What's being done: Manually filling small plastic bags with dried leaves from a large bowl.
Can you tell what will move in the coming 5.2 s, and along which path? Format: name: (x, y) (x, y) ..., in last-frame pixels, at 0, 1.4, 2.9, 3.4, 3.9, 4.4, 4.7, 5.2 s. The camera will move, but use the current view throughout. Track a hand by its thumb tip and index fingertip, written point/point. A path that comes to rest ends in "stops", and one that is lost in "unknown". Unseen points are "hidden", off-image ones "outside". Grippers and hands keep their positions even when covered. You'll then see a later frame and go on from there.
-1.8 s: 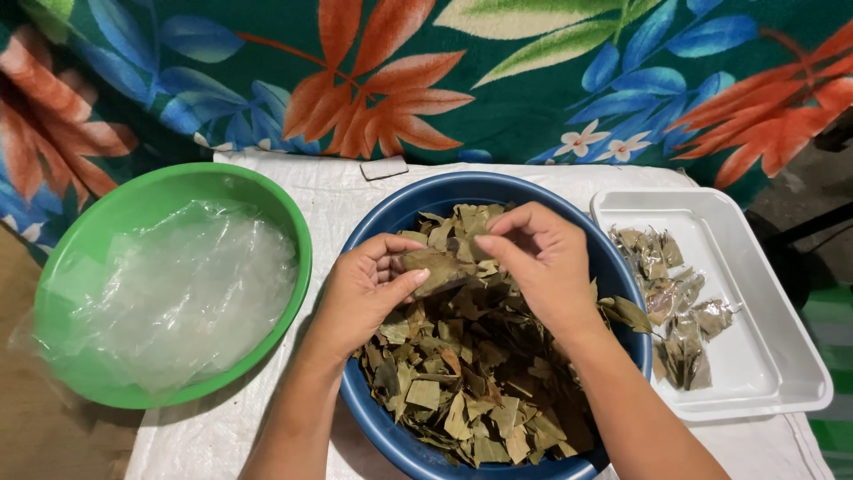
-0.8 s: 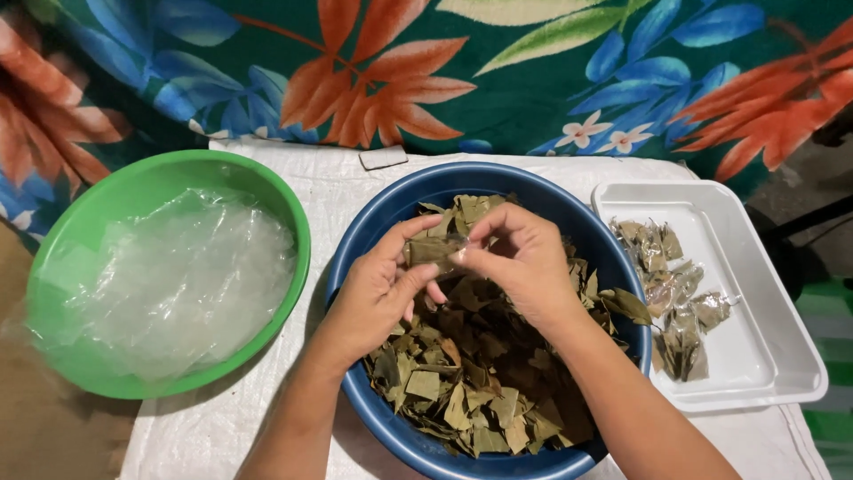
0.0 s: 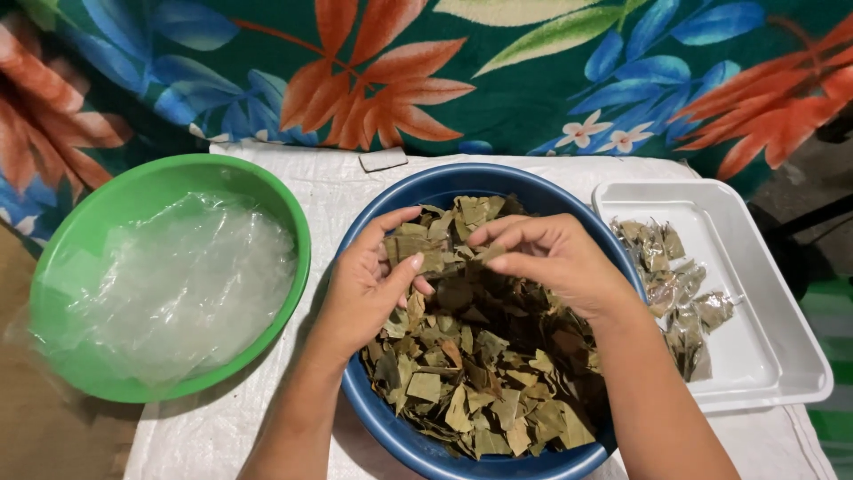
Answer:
left hand: (415, 263)/(417, 210) (417, 261)/(434, 214) (423, 275)/(428, 205) (416, 274)/(417, 202) (408, 268)/(427, 210) (402, 264)/(411, 202) (406, 266)/(419, 204) (420, 272)/(422, 203)
right hand: (485, 265)/(486, 263) (473, 269)/(470, 255) (456, 260)/(474, 248) (467, 259)/(482, 243) (456, 267)/(472, 254) (467, 251)/(471, 243) (468, 250)/(471, 228) (456, 272)/(460, 235)

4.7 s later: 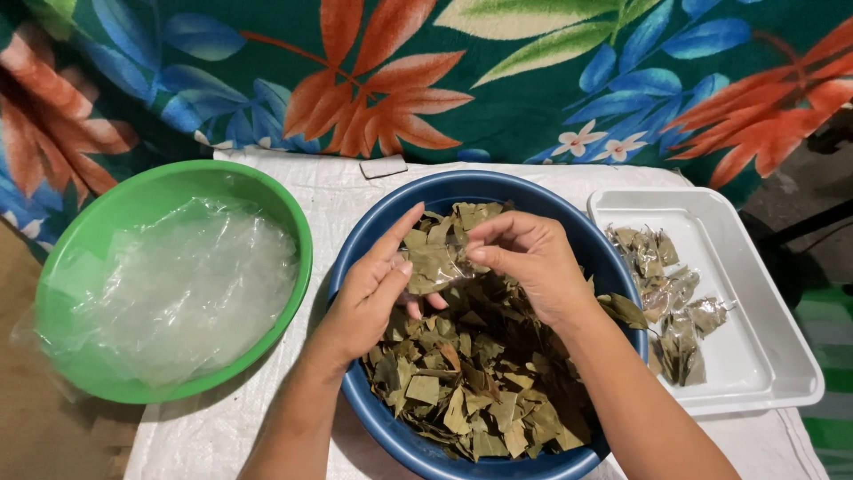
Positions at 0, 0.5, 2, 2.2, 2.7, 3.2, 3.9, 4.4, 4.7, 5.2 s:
small clear plastic bag of leaves: (435, 265) (428, 275) (426, 278) (421, 279) (391, 255) (396, 259) (410, 249) (417, 247) (426, 258) (425, 263)
pinch of dried green leaves: hidden hidden hidden hidden hidden (474, 235) (461, 240) (474, 227) (473, 226) (461, 250)
left hand: (406, 269)/(419, 209) (420, 274)/(421, 208) (451, 302)/(436, 205) (451, 304)/(439, 212) (401, 251)/(406, 237) (409, 254)/(419, 244) (354, 227)/(419, 231) (419, 261)/(406, 219) (432, 273)/(426, 232) (427, 263)/(425, 229)
right hand: (466, 253)/(469, 233) (455, 275)/(459, 239) (431, 286)/(442, 286) (423, 288)/(442, 289) (456, 304)/(444, 279) (483, 237)/(489, 227) (474, 239)/(467, 228) (485, 232)/(483, 213) (486, 230)/(483, 212) (472, 250)/(468, 234)

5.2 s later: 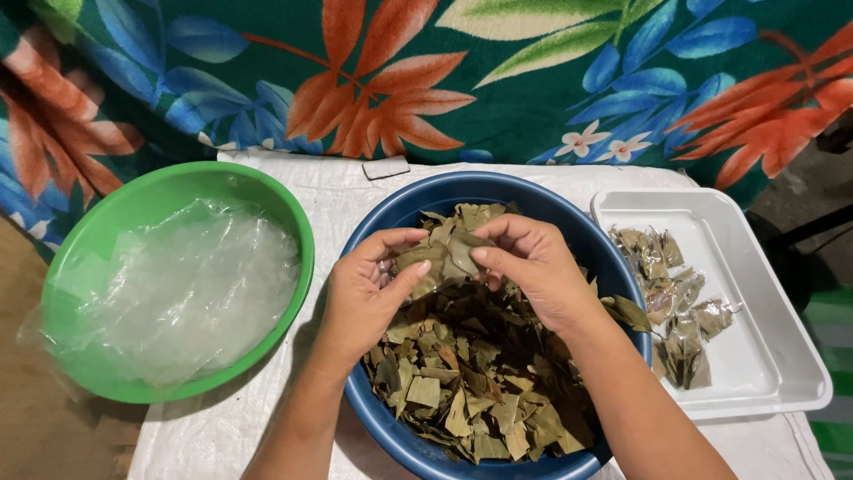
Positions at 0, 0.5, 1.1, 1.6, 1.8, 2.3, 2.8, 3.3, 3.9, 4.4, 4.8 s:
small clear plastic bag of leaves: (426, 265) (428, 276) (424, 277) (419, 274) (427, 260) (429, 261) (432, 265) (435, 263) (449, 264) (438, 274) (457, 258)
pinch of dried green leaves: (462, 252) (455, 275) hidden hidden hidden hidden hidden hidden hidden hidden hidden
left hand: (428, 266)/(427, 232) (428, 265)/(427, 234) (450, 290)/(436, 227) (454, 287)/(424, 208) (441, 282)/(401, 200) (389, 251)/(427, 226) (400, 254)/(431, 223) (414, 260)/(427, 219) (438, 279)/(435, 224) (427, 266)/(446, 230) (425, 269)/(433, 215)
right hand: (473, 252)/(470, 236) (467, 272)/(467, 265) (454, 280)/(453, 273) (443, 282)/(456, 269) (467, 253)/(483, 244) (462, 257)/(467, 248) (459, 263)/(461, 252) (454, 262)/(469, 255) (446, 263)/(453, 267) (429, 286)/(442, 287) (482, 252)/(469, 242)

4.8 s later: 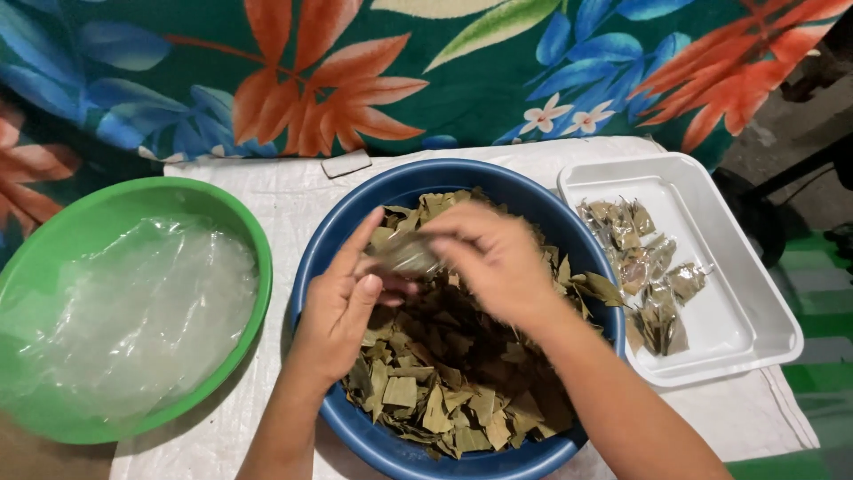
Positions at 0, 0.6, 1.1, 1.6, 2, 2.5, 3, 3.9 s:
small clear plastic bag of leaves: (408, 256) (635, 254) hidden hidden hidden hidden hidden hidden
pinch of yellow-brown dried leaves: hidden hidden hidden hidden hidden hidden (461, 257) (470, 221)
left hand: (374, 273)/(379, 213) (375, 267)/(380, 227) (362, 259)/(369, 229) (370, 261)/(379, 233) (373, 260)/(380, 234) (364, 257)/(372, 232) (173, 231)/(174, 205) (365, 228)/(368, 249)
right hand: (433, 247)/(419, 238) (636, 239)/(620, 211) (459, 394)/(386, 338) (478, 307)/(444, 259) (463, 262)/(443, 227) (390, 283)/(400, 252) (468, 277)/(463, 264) (462, 218)/(469, 210)

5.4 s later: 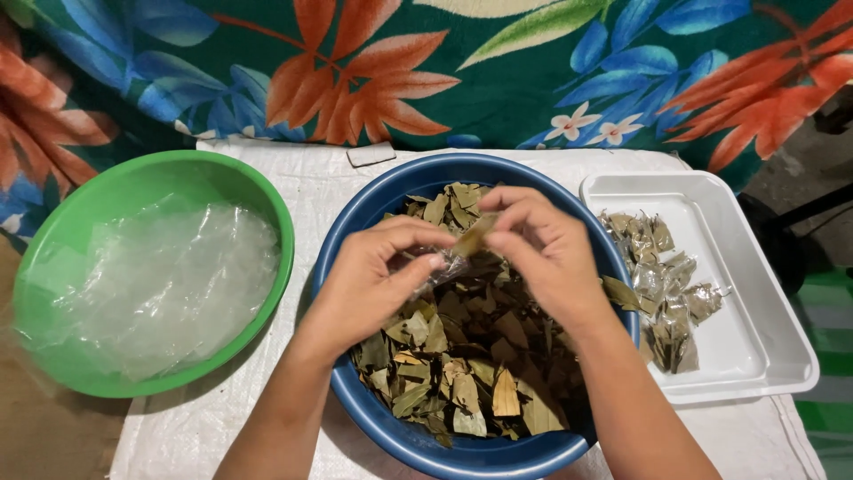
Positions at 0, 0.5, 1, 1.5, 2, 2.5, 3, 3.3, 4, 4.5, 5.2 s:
small clear plastic bag: (437, 267) (425, 271) (431, 274) (444, 274) (460, 258) (461, 251) (458, 252) (464, 250) (460, 253) (453, 265) (435, 257)
pinch of yellow-brown dried leaves: (475, 236) (472, 235) (460, 248) hidden hidden hidden hidden hidden hidden hidden hidden
left hand: (436, 254)/(458, 237) (436, 259)/(437, 214) (444, 268)/(435, 206) (455, 283)/(441, 195) (439, 255)/(425, 251) (432, 257)/(429, 252) (446, 250)/(458, 236) (443, 240)/(447, 236) (452, 262)/(450, 234) (467, 278)/(465, 252) (437, 271)/(439, 231)
right hand: (482, 238)/(488, 242) (483, 230)/(484, 211) (475, 241)/(475, 226) (455, 280)/(462, 273) (474, 248)/(491, 246) (487, 235)/(507, 237) (487, 237)/(509, 236) (483, 235)/(506, 233) (493, 239)/(497, 230) (465, 257)/(475, 248) (463, 258)/(463, 243)

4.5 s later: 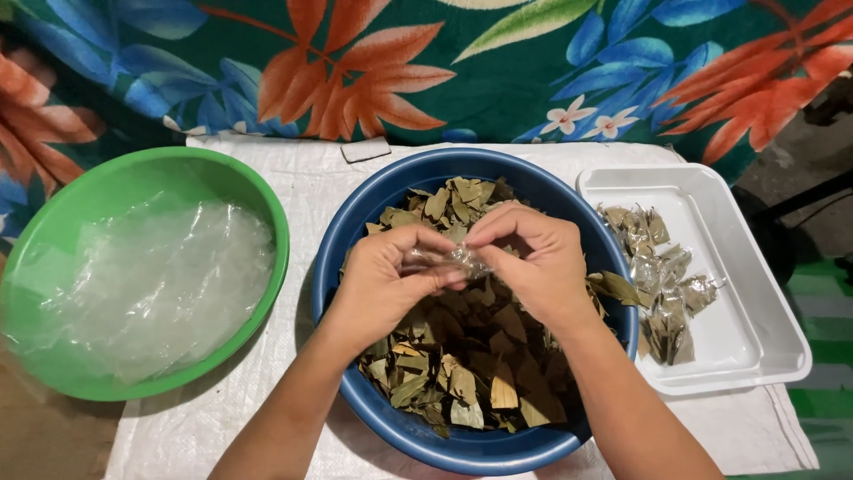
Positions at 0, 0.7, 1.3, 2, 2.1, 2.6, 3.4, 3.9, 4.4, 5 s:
small clear plastic bag: (450, 260) (433, 253) (442, 256) (454, 250) (453, 252) (437, 255) (408, 239) (412, 244) stops
grey-green dried leaf piece: hidden hidden hidden hidden hidden hidden (480, 249) (471, 236) (469, 234) (443, 249)
left hand: (465, 273)/(463, 247) (435, 266)/(436, 226) (444, 276)/(422, 203) (418, 246)/(422, 219) (432, 261)/(438, 231) (419, 248)/(417, 241) (404, 243)/(393, 206) (408, 244)/(399, 206) (412, 246)/(398, 209) (411, 252)/(406, 201)
right hand: (463, 252)/(473, 243) (461, 253)/(461, 238) (457, 255)/(447, 243) (475, 238)/(475, 236) (466, 245)/(469, 240) (465, 245)/(463, 234) (483, 243)/(481, 229) (478, 236)/(482, 229) (475, 232)/(484, 231) (451, 250)/(460, 240)

